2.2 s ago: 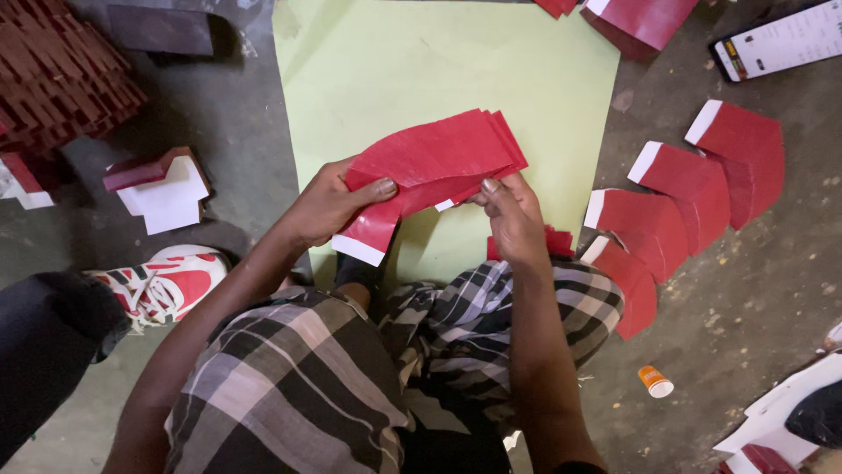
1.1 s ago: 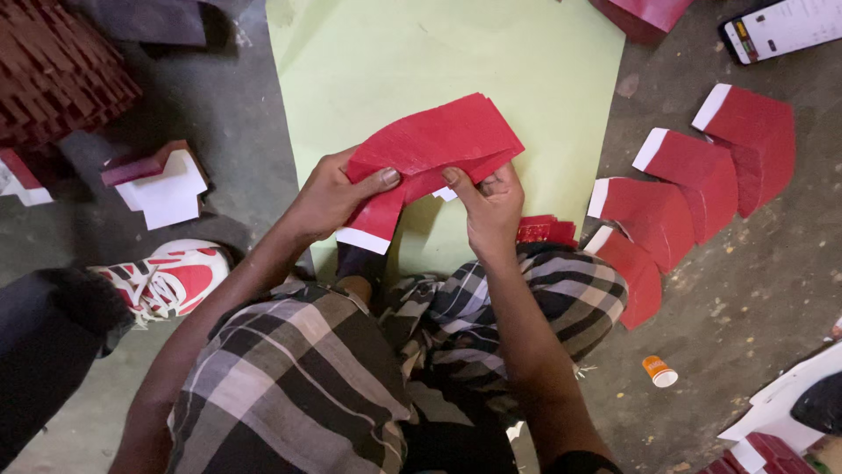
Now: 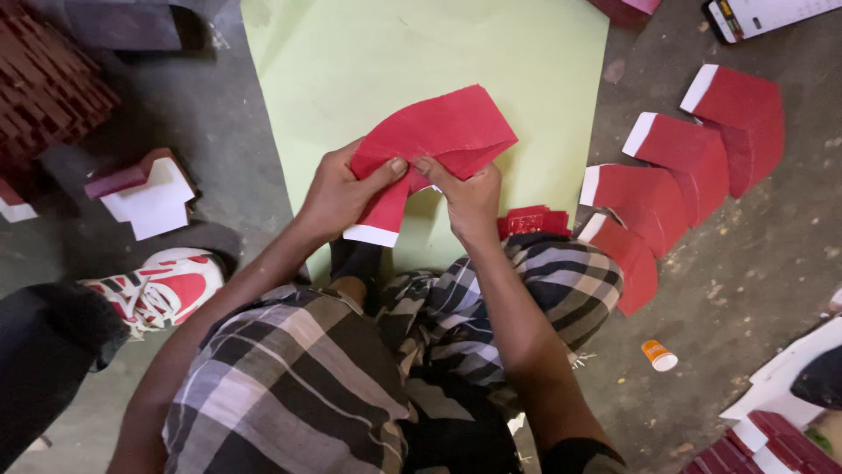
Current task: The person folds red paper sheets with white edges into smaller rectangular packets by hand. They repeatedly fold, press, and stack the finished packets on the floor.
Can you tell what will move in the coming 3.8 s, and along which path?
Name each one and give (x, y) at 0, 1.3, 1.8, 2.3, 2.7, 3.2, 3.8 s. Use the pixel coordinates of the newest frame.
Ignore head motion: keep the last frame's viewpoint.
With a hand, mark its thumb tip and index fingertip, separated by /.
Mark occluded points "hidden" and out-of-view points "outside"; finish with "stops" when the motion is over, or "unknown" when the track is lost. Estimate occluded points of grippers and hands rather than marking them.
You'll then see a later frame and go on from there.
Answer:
left hand: (401, 163)/(407, 148) (401, 170)/(407, 151) (392, 166)/(392, 150) (392, 160)/(397, 144) stops
right hand: (426, 163)/(430, 149) (428, 168)/(430, 158) (453, 149)/(453, 159) (467, 142)/(459, 137) stops

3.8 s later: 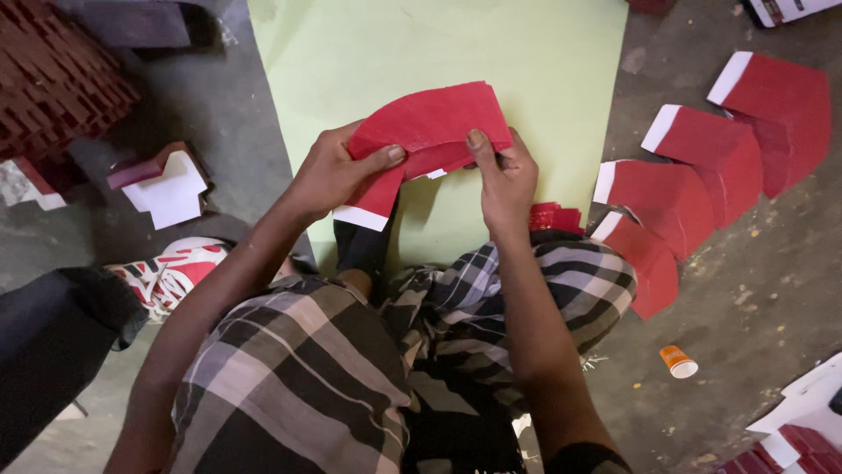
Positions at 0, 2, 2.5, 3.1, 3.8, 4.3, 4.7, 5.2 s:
stack of red paper sheets with white edges: (424, 132) outside stops
stack of red paper sheets with white edges: (781, 112) (781, 112) (783, 125) (569, 190) (393, 130) (390, 135) (403, 119) (417, 175)
left hand: (399, 151)/(401, 134) (810, 74)/(817, 48) (730, 108)/(760, 64) (493, 208)/(552, 99) (383, 147)/(385, 116) (392, 162)/(390, 107) (410, 157)/(405, 129) (402, 191)/(423, 170)
right hand: (475, 133)/(472, 127) (772, 174)/(773, 172) (712, 117)/(750, 105) (525, 190)/(567, 172) (511, 340)/(664, 315) (434, 137)/(458, 89) (434, 139)/(529, 108) (436, 172)/(465, 111)

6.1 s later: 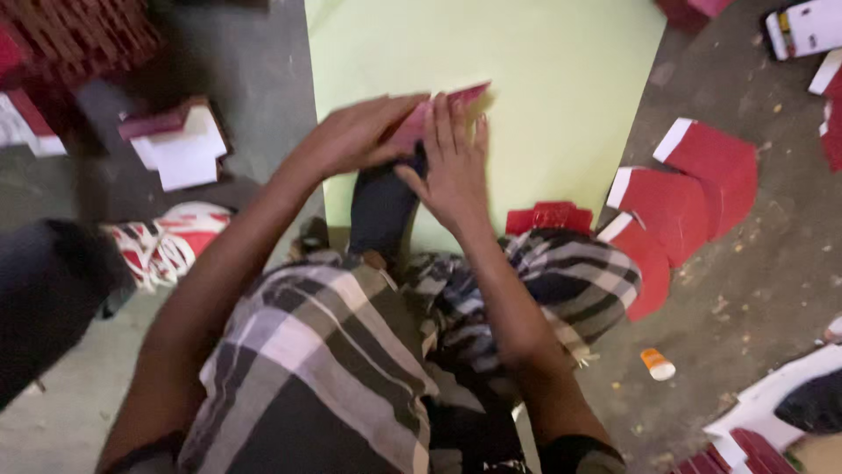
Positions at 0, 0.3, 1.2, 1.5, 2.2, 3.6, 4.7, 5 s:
stack of red paper sheets with white edges: (428, 116) (424, 122) (420, 127) (422, 127) (424, 79) (432, 123) (427, 110) (430, 107)
left hand: (407, 151)/(417, 95) (404, 103)/(413, 94) (426, 160)/(415, 108) (413, 144)/(412, 97) (413, 95)/(397, 61) (410, 108)/(415, 101) (417, 134)/(415, 81) (416, 122)/(411, 79)
right hand: (416, 175)/(450, 103) (464, 148)/(493, 85) (475, 145)/(475, 86) (474, 143)/(456, 80) (415, 181)/(428, 136) (452, 144)/(483, 94) (438, 167)/(439, 136) (436, 167)/(436, 141)

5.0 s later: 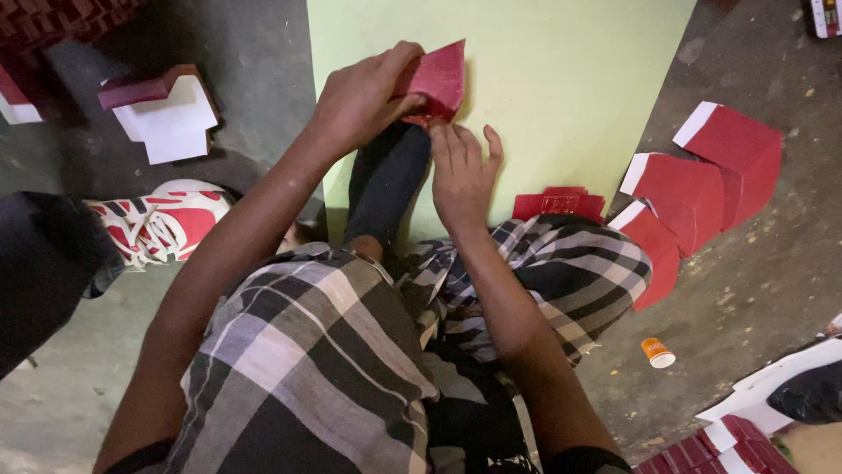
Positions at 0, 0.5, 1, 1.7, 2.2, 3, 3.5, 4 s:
stack of red paper sheets with white edges: (435, 82) (421, 67) (429, 64) (420, 62) (421, 64) (426, 90) (432, 99) (430, 106)
left hand: (421, 97)/(416, 50) (419, 95)/(405, 23) (418, 91)/(411, 36) (418, 84)/(405, 21) (417, 83)/(404, 25) (389, 61)/(408, 56) (399, 72)/(410, 72) (408, 82)/(408, 75)
right hand: (441, 147)/(441, 118) (441, 143)/(436, 103) (437, 132)/(438, 106) (445, 142)/(434, 102) (441, 139)/(435, 98) (487, 94)/(495, 36) (474, 94)/(500, 35) (499, 71)/(445, 68)

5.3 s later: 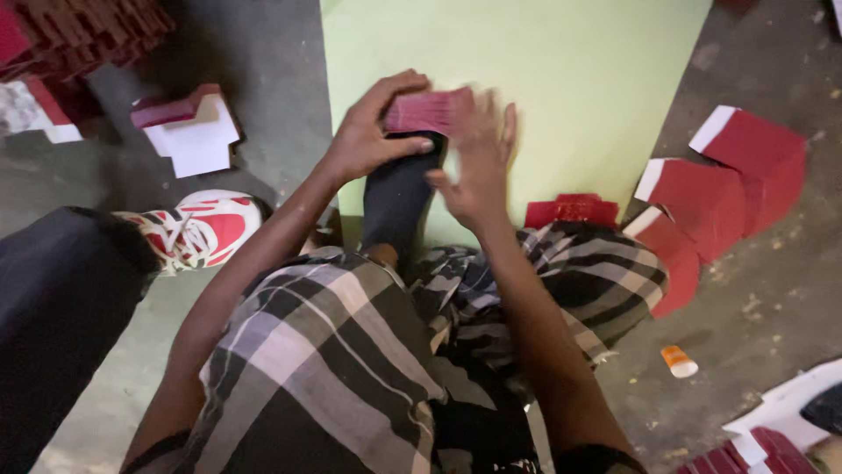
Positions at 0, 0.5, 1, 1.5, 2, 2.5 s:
stack of red paper sheets with white edges: (428, 112) (450, 117) (444, 117) (439, 58) (483, 115) (469, 143)
left hand: (422, 132)/(418, 86) (423, 98)/(429, 96) (438, 142)/(432, 95) (429, 79)/(417, 34) (468, 143)/(469, 115) (449, 176)/(467, 76)
right hand: (467, 165)/(516, 98) (436, 149)/(491, 88) (487, 146)/(491, 78) (453, 153)/(467, 92) (484, 142)/(560, 95) (482, 165)/(501, 133)

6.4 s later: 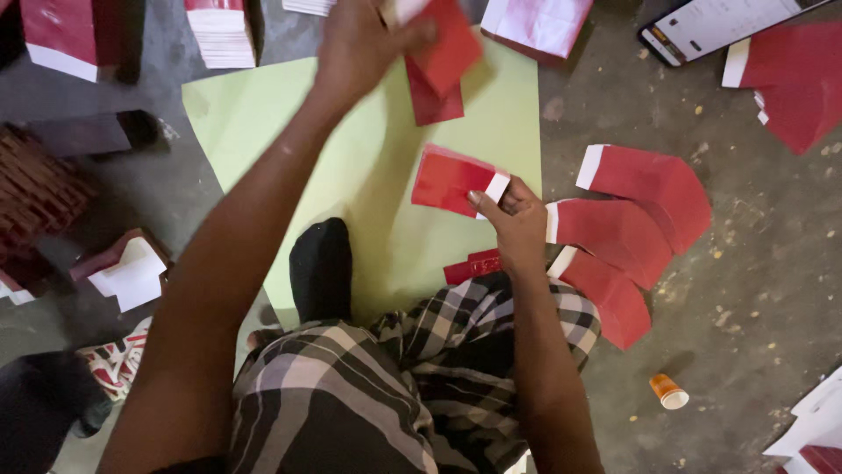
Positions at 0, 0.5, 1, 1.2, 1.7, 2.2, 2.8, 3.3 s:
stack of red paper sheets with white edges: (457, 182) (459, 181) (467, 180) (478, 181) (480, 177) (490, 176) (581, 29) (572, 19)
small bundle of red paper pieces: (441, 42) (442, 84) (452, 105) (454, 103) (442, 84) (540, 17) outside (510, 18)
left hand: (444, 23)/(424, 6) (434, 91)/(435, 30) (442, 90)/(452, 34) (459, 95)/(454, 67) (420, 83)/(420, 67) (524, 4)/outside (535, 1)/outside outside
right hand: (472, 195)/(479, 175) (474, 194)/(483, 174) (483, 193)/(490, 176) (492, 196)/(499, 177) (494, 191)/(503, 171) (505, 192)/(512, 178) (606, 52)/(605, 38) (592, 34)/(592, 28)

